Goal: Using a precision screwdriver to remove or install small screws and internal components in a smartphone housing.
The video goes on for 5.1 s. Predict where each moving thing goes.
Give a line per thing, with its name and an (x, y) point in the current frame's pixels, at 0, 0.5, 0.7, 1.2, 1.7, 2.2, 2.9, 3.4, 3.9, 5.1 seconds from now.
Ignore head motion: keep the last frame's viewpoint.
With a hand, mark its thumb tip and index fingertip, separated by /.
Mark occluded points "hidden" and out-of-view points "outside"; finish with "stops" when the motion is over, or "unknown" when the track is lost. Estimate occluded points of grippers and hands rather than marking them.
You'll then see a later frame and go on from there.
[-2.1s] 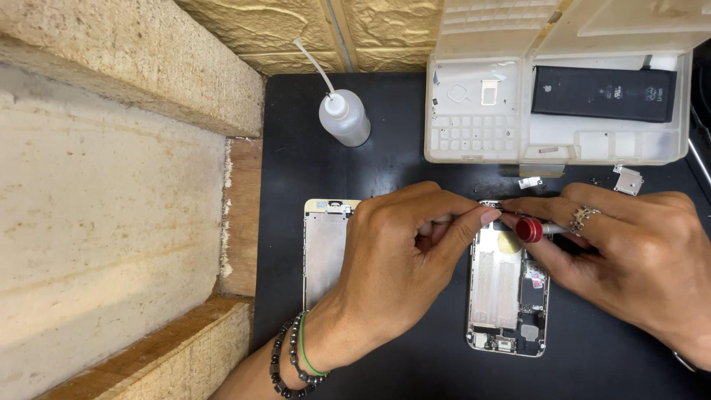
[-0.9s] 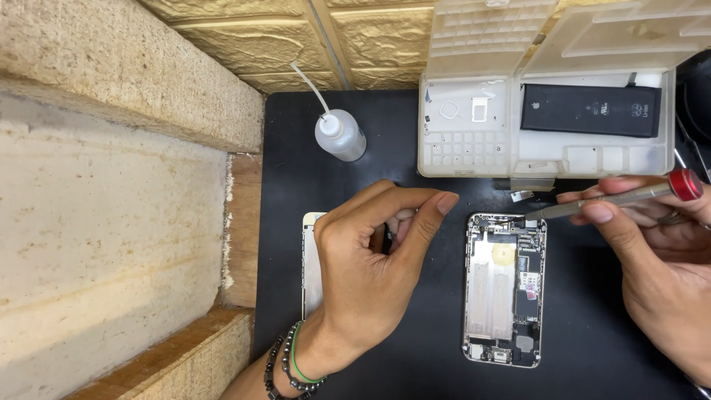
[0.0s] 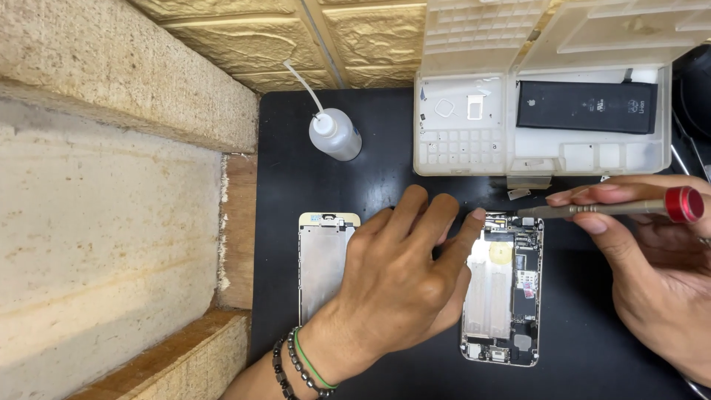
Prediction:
silver precision screwdriver with red cap: (600, 209) (593, 211) (595, 209) (600, 208) (602, 209) (596, 209) (597, 186) (601, 185) (626, 186) (640, 226)
left hand: (450, 246)/(477, 212) (461, 258)/(478, 217) (461, 257)/(479, 215) (460, 255)/(479, 217) (457, 249)/(471, 216) (458, 247)/(468, 217) (468, 216)/(472, 237) (465, 231)/(477, 270) (494, 202)/(490, 226) (488, 208)/(490, 211)
right hand: (582, 205)/(600, 199) (580, 217)/(649, 201) (577, 214)/(646, 201) (583, 210)/(643, 193) (587, 208)/(644, 194) (579, 212)/(643, 202) (596, 195)/(646, 166) (594, 194)/(642, 173) (621, 181)/(650, 177) (623, 208)/(621, 250)

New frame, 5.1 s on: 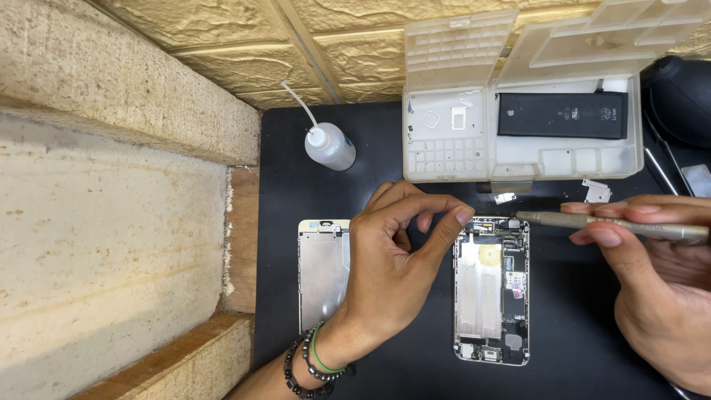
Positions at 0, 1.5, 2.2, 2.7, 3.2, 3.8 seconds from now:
silver precision screwdriver with red cap: (617, 227) (571, 210) (550, 234) (515, 228) (508, 221) (521, 220)
left hand: (467, 211)/(470, 214) (480, 223)/(482, 228) (468, 215)/(474, 220) (435, 206)/(445, 218) (431, 204)/(440, 229) (432, 206)/(436, 237)
right hand: (600, 210)/(600, 250) (523, 229)/(525, 210) (501, 228)/(501, 223) (510, 227)/(490, 208) (499, 219)/(484, 209) (499, 228)/(527, 229)

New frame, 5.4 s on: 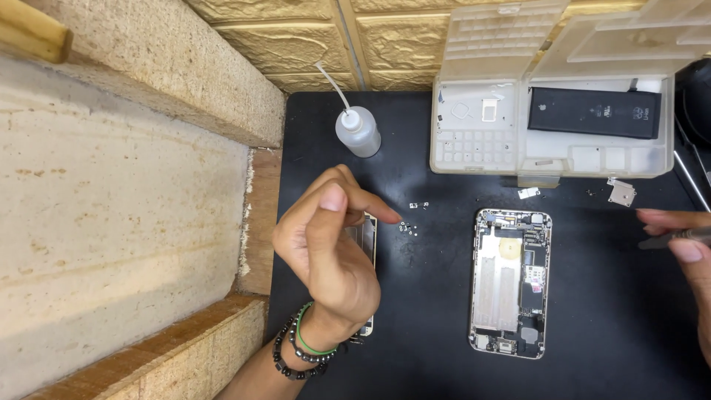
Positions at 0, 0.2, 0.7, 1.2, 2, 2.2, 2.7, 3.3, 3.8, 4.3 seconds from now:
silver precision screwdriver with red cap: (691, 234) (664, 227) (505, 211) (504, 210) (631, 189) (631, 192) (627, 195) (631, 193) (628, 194) (634, 193)
left hand: (332, 195)/(392, 222) (327, 191)/(378, 208) (319, 178)/(359, 187) (320, 179)/(360, 190) (524, 239)/(524, 222) (523, 236)/(525, 230) (521, 239)/(524, 238) (524, 240)/(522, 239) (512, 236)/(519, 238) (512, 230)/(514, 238)
right hand: (684, 235)/(649, 222) (658, 230)/(657, 210) (500, 222)/(532, 204) (493, 216)/(534, 196) (634, 174)/(682, 149) (630, 178)/(703, 139) (621, 180)/(681, 154) (627, 179)/(674, 166) (625, 181)/(698, 152) (628, 181)/(690, 156)

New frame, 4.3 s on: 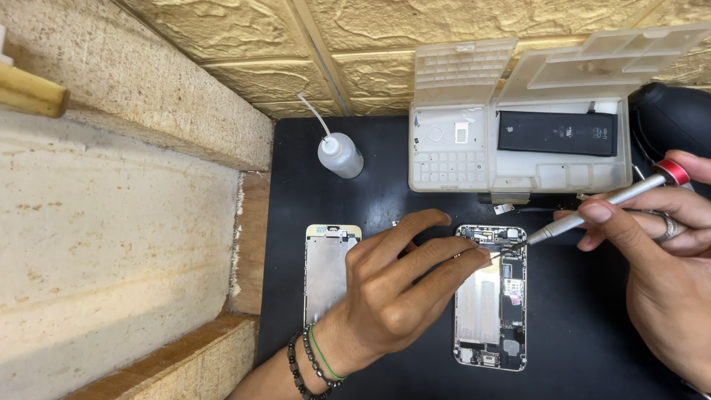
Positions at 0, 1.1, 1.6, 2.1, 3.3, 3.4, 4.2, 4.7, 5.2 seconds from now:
silver precision screwdriver with red cap: (600, 207) (601, 209) (601, 210) (603, 208) (584, 222) (581, 223) (566, 226) (542, 231) (526, 224)
left hand: (478, 247)/(481, 253) (480, 243)/(479, 253) (482, 243)/(481, 254) (480, 244)/(481, 252) (454, 272)/(462, 239) (455, 270)/(460, 242) (444, 267)/(449, 247) (448, 269)/(462, 230) (445, 268)/(462, 228)
right hand: (593, 196)/(648, 171) (592, 198)/(588, 222) (593, 197)/(594, 224) (594, 198)/(600, 223) (563, 238)/(582, 195) (556, 236)/(592, 219) (580, 219)/(564, 205) (540, 240)/(553, 231) (516, 239)/(568, 197)

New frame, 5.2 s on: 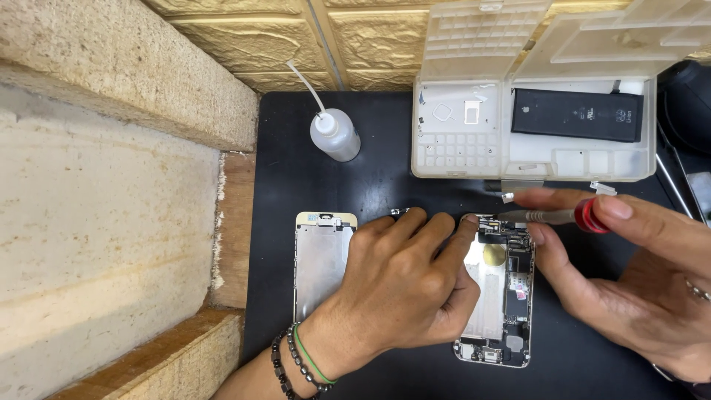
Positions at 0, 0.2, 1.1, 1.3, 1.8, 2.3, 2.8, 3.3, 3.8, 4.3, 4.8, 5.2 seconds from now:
silver precision screwdriver with red cap: (544, 217) (540, 221) (550, 222) (541, 220) (534, 230) (535, 223) (542, 217) (547, 208) (553, 212) (565, 212) (543, 222) (545, 214)
left hand: (452, 264)/(471, 219) (444, 260)/(470, 219) (304, 226)/(331, 184) (300, 207)/(327, 178) (304, 212)/(329, 185) (295, 214)/(318, 188) (422, 249)/(460, 216) (460, 268)/(482, 221) (461, 259)/(482, 229) (441, 251)/(472, 216) stops
right hand: (530, 233)/(598, 187) (525, 235)/(576, 181) (518, 241)/(602, 214) (519, 233)/(582, 214) (500, 241)/(567, 213) (517, 231)/(594, 206) (529, 231)/(594, 203) (530, 225)/(595, 181) (529, 225)/(597, 187) (521, 227)/(624, 187) (510, 241)/(584, 195) (514, 231)/(585, 185)

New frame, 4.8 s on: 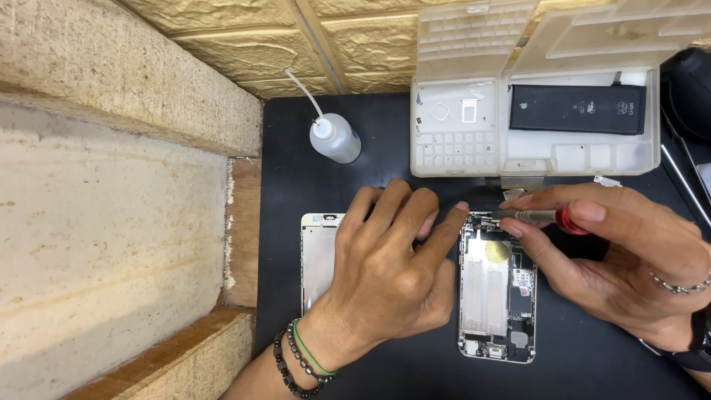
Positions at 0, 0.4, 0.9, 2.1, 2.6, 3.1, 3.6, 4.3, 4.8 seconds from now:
silver precision screwdriver with red cap: (533, 216) (537, 207) (543, 210) (564, 191) (592, 170) (660, 151) (619, 177) (611, 187) (606, 186)
left hand: (428, 247)/(460, 210) (429, 247)/(459, 209) (428, 247)/(459, 211) (372, 235)/(421, 218) (305, 223)/(343, 190) (250, 228)/(219, 227) (296, 208)/(293, 176) (367, 261)/(383, 229) (382, 254)/(378, 230)
right hand: (504, 234)/(568, 188) (509, 225)/(574, 177) (514, 211)/(591, 179) (546, 200)/(611, 171) (564, 176)/(602, 172) (644, 139)/(649, 149) (603, 177)/(701, 136) (597, 186)/(686, 148) (593, 186)/(678, 144)

